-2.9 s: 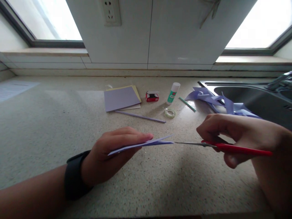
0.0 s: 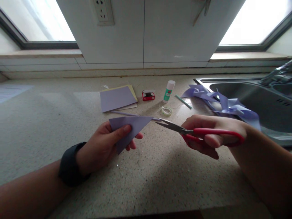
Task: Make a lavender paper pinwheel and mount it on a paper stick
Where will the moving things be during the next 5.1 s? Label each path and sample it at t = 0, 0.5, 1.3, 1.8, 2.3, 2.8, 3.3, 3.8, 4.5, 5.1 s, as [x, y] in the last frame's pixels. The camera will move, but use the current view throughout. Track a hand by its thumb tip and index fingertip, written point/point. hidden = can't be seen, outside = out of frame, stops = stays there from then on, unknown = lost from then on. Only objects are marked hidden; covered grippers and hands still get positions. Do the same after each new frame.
red-handled scissors: [196, 132] [196, 133] [197, 133] [200, 140] [199, 142] [198, 143] [196, 143] [194, 144] [192, 145] [191, 146]
folded lavender paper triangle: [128, 129] [129, 131] [130, 132] [137, 139] [138, 141] [137, 141] [138, 142] [139, 142] [139, 144] [140, 145]
left hand: [133, 127]/[135, 131] [134, 129]/[137, 131] [135, 130]/[139, 133] [137, 143]/[146, 142] [137, 145]/[148, 145] [137, 145]/[147, 144] [137, 146]/[148, 144] [138, 147]/[149, 141] [139, 148]/[150, 143] [139, 149]/[152, 144]
right hand: [215, 150]/[203, 151] [217, 152]/[206, 154] [211, 148]/[204, 152] [220, 160]/[207, 153] [220, 163]/[205, 154] [218, 165]/[206, 152] [211, 167]/[204, 152] [208, 168]/[203, 151] [202, 169]/[199, 152] [205, 172]/[199, 153]

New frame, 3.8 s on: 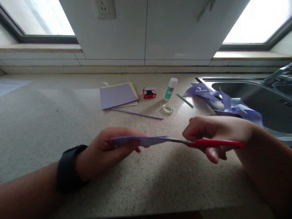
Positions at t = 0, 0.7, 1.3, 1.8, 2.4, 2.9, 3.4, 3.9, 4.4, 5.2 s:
red-handled scissors: [198, 143] [195, 144] [194, 145] [191, 147] [189, 146] [189, 146] [187, 147] [185, 148] [185, 149] [185, 153]
folded lavender paper triangle: [140, 141] [140, 142] [142, 143] [142, 145] [143, 146] [143, 145] [144, 146] [144, 147] [144, 148] [145, 151]
left hand: [139, 145]/[151, 140] [140, 147]/[152, 142] [140, 148]/[154, 142] [139, 149]/[152, 144] [140, 150]/[152, 145] [140, 149]/[151, 147] [142, 151]/[153, 148] [142, 152]/[152, 150] [142, 154]/[154, 148] [142, 157]/[156, 150]
right hand: [212, 168]/[206, 150] [206, 169]/[203, 151] [209, 173]/[202, 153] [208, 176]/[201, 155] [207, 177]/[200, 154] [207, 178]/[198, 155] [204, 178]/[196, 154] [200, 179]/[193, 156] [200, 182]/[194, 156] [194, 183]/[192, 157]

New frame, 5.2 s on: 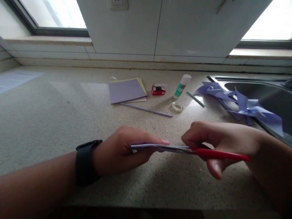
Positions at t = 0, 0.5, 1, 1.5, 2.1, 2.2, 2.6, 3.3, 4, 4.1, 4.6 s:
red-handled scissors: [200, 153] [201, 154] [201, 155] [200, 156] [199, 156] [200, 156] [199, 155] [199, 155] [198, 156] [199, 157] [195, 115]
folded lavender paper triangle: [158, 147] [159, 148] [159, 149] [160, 149] [161, 150] [161, 151] [161, 150] [161, 152] [161, 153] [161, 153] [161, 150]
right hand: [213, 183]/[207, 158] [214, 195]/[208, 158] [210, 194]/[207, 160] [208, 194]/[208, 160] [208, 198]/[205, 157] [211, 202]/[206, 160] [208, 193]/[207, 158] [215, 199]/[207, 158] [213, 200]/[207, 159] [214, 198]/[208, 159] [183, 122]/[198, 121]

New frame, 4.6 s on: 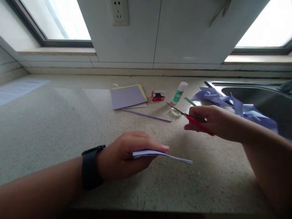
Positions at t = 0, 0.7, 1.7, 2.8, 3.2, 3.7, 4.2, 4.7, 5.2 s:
red-handled scissors: [192, 120] [183, 128] [263, 212] [224, 160] [196, 123] [184, 106] [180, 109] [188, 123] [182, 128]
folded lavender paper triangle: [160, 155] [164, 179] [151, 169] [153, 145] [156, 129] [151, 114] [152, 122] [149, 124] [148, 124]
left hand: [156, 157]/[173, 152] outside/[177, 164] [148, 177]/[149, 149] [167, 145]/[164, 140] [168, 134]/[162, 122] [160, 119]/[162, 118] [160, 124]/[163, 117] [154, 122]/[152, 126] [154, 120]/[152, 125]
right hand: [181, 127]/[195, 126] [193, 131]/[186, 128] outside/[258, 211] [206, 166]/[194, 160] [174, 131]/[181, 129] [170, 114]/[171, 118] [167, 120]/[170, 121] [176, 127]/[191, 131] [177, 129]/[192, 133]

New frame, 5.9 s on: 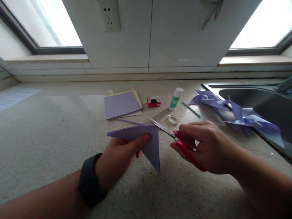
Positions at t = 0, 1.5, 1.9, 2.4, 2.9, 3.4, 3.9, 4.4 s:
red-handled scissors: [179, 141] [178, 141] [178, 141] [178, 139] [179, 136] [177, 141] [181, 147] [181, 147]
folded lavender paper triangle: [142, 139] [142, 140] [143, 139] [142, 138] [144, 141] [145, 141] [140, 137] [153, 135]
left hand: [147, 136]/[145, 144] [147, 137]/[144, 142] [148, 137]/[144, 142] [147, 136]/[144, 143] [151, 137]/[148, 140] [151, 137]/[152, 141] [153, 141]/[157, 138] [155, 140]/[149, 129]
right hand: [173, 142]/[191, 148] [172, 143]/[190, 149] [172, 143]/[190, 150] [172, 141]/[192, 147] [178, 138]/[186, 142] [182, 142]/[185, 147] [144, 157]/[152, 142] [154, 155]/[155, 137]

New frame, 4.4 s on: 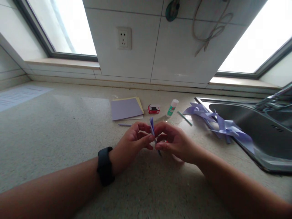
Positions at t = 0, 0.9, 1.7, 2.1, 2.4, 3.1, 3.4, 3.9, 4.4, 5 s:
folded lavender paper triangle: [154, 134] [155, 124] [154, 128] [145, 132] [147, 132] [155, 144] [153, 137] [155, 130] [164, 129] [166, 129]
left hand: [155, 137]/[150, 130] [149, 127]/[151, 128] [146, 125]/[143, 133] [132, 114]/[140, 120] [137, 117]/[142, 124] [152, 131]/[148, 131] [145, 124]/[141, 126] [142, 120]/[138, 122] [159, 157]/[156, 122] [153, 136]/[153, 136]
right hand: [154, 148]/[155, 136] [166, 122]/[165, 125] [164, 129]/[168, 116] [159, 135]/[157, 123] [159, 138]/[156, 128] [146, 153]/[153, 135] [160, 137]/[160, 138] [165, 126]/[167, 127] [166, 120]/[164, 118] [167, 121]/[165, 119]

